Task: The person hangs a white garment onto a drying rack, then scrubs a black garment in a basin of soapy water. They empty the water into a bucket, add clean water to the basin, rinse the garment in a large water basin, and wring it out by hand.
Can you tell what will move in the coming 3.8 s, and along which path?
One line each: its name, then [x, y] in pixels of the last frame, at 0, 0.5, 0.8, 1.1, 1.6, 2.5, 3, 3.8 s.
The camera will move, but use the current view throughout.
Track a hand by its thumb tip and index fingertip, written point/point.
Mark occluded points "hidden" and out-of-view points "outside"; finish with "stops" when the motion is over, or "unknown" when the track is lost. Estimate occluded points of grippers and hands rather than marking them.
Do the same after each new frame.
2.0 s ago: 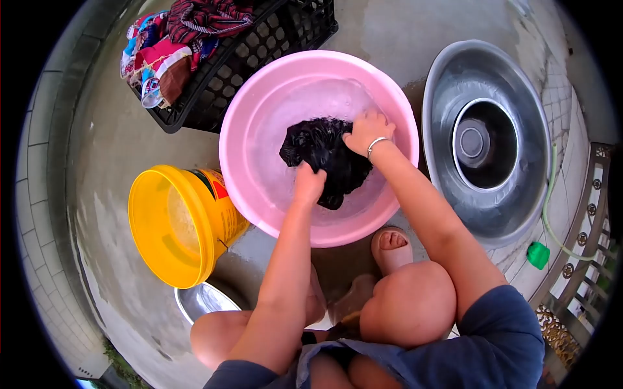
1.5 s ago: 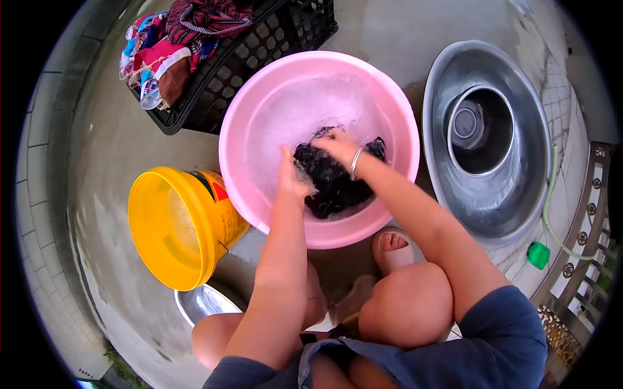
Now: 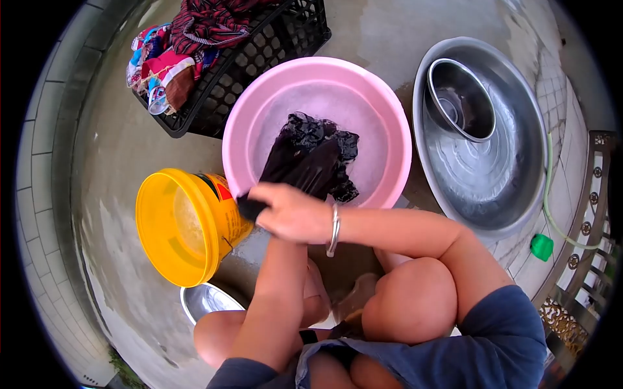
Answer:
black garment: [307, 163] [315, 146] [315, 151] [318, 146] [321, 154] [341, 141] [333, 158] [292, 146]
left hand: [312, 158]/[309, 145] [305, 151]/[303, 137] [306, 145]/[304, 131] [316, 144]/[310, 129] [322, 157]/[311, 142] [233, 183]/[218, 165] [316, 149]/[322, 141] [273, 112]/[269, 101]
right hand: [256, 214]/[249, 208] [287, 173]/[281, 157] [279, 192]/[278, 181] [287, 185]/[283, 171] [295, 184]/[289, 169] [408, 83]/[398, 86] [293, 210]/[270, 182] [315, 156]/[313, 151]

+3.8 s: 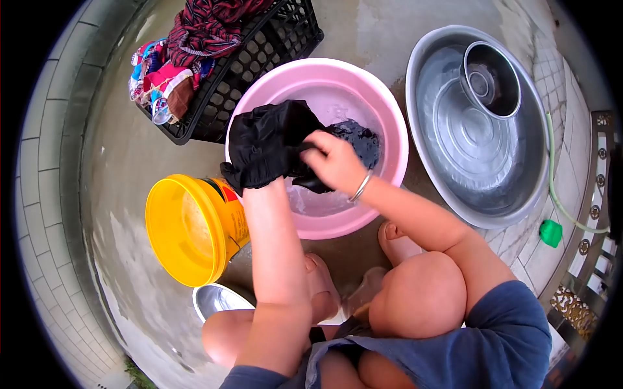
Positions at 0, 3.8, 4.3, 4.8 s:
black garment: [287, 144] [300, 182] [290, 185] [316, 165]
right hand: [310, 152]/[308, 147] [298, 166]/[289, 158] [296, 162]/[293, 152] [363, 85]/[365, 90]

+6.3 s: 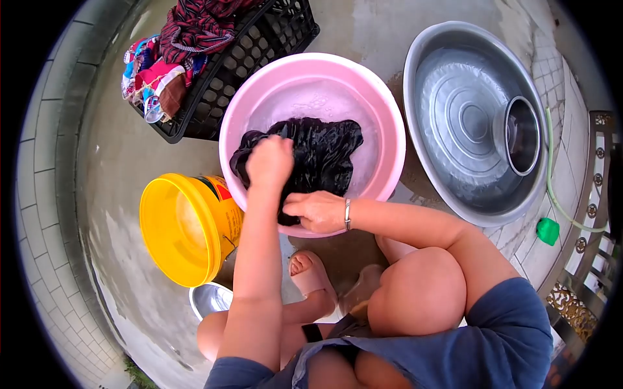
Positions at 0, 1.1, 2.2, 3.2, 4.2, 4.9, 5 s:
black garment: [310, 160] [303, 173] [284, 157] [295, 154] [316, 166] [220, 108] [175, 90]
left hand: [288, 143]/[278, 149] [299, 188]/[299, 171] [216, 110]/[214, 98] [255, 132]/[281, 125] [293, 153]/[290, 157] [75, 50]/[97, 50] unknown
right hand: [303, 220]/[286, 215] [328, 182]/[321, 163] [324, 142]/[324, 140] [327, 140]/[319, 115] [350, 143]/[332, 130] outside unknown

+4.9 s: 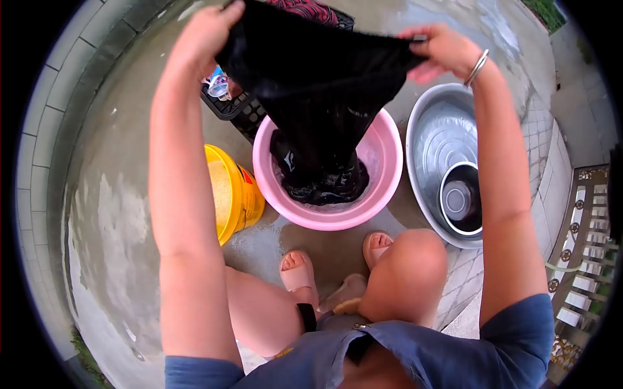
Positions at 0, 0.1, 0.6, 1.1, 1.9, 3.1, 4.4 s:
black garment: [316, 97] [307, 74] [309, 85] [329, 144] [327, 156] [333, 172] [320, 169]
left hand: [244, 4]/[249, 16] outside [263, 20]/[251, 35] [369, 178]/[369, 173] [311, 136]/[332, 131] [323, 155]/[325, 159] [318, 167]/[309, 155]
right hand: [412, 46]/[398, 40] outside [404, 28]/[389, 18] [347, 171]/[355, 154] [345, 173]/[337, 173] [334, 169]/[335, 163] [337, 158]/[329, 159]

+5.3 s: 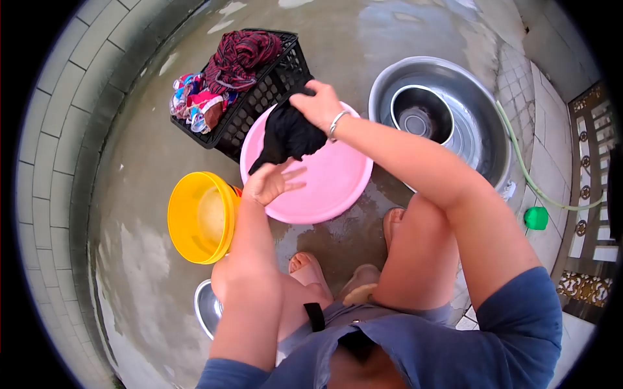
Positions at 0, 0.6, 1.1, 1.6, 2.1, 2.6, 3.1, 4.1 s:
black garment: [290, 131] [313, 148] [441, 165] [425, 149] [435, 151] [422, 150] [430, 149] [426, 141]
left hand: [274, 164]/[291, 153] [301, 129]/[312, 122] [426, 148]/[421, 157] [422, 141]/[425, 152] [430, 137]/[417, 130] [418, 133]/[407, 139] [429, 142]/[426, 135] [420, 126]/[422, 128]
right hand: [291, 99]/[297, 95] [310, 134]/[307, 128] [460, 165]/[464, 170] [437, 149]/[443, 146] [452, 161]/[458, 159] [432, 147]/[436, 148] [441, 150]/[445, 151] [433, 133]/[434, 134]

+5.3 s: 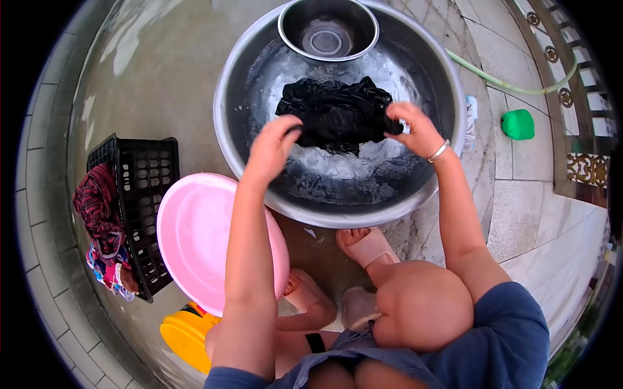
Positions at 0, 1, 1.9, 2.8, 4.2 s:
black garment: [336, 115] [323, 99] [334, 135] [340, 126] [319, 144]
small steel bowl: [328, 29] [328, 29] [328, 29] [520, 113] [497, 149]
left hand: [298, 133]/[299, 124] [256, 92]/[257, 88] [327, 156]/[317, 161] [343, 163]/[337, 149] [266, 137]/[276, 129]
right hand: [391, 134]/[390, 119] [361, 52]/[368, 55] [357, 167]/[365, 164] [502, 146]/[497, 147] [340, 167]/[337, 160]

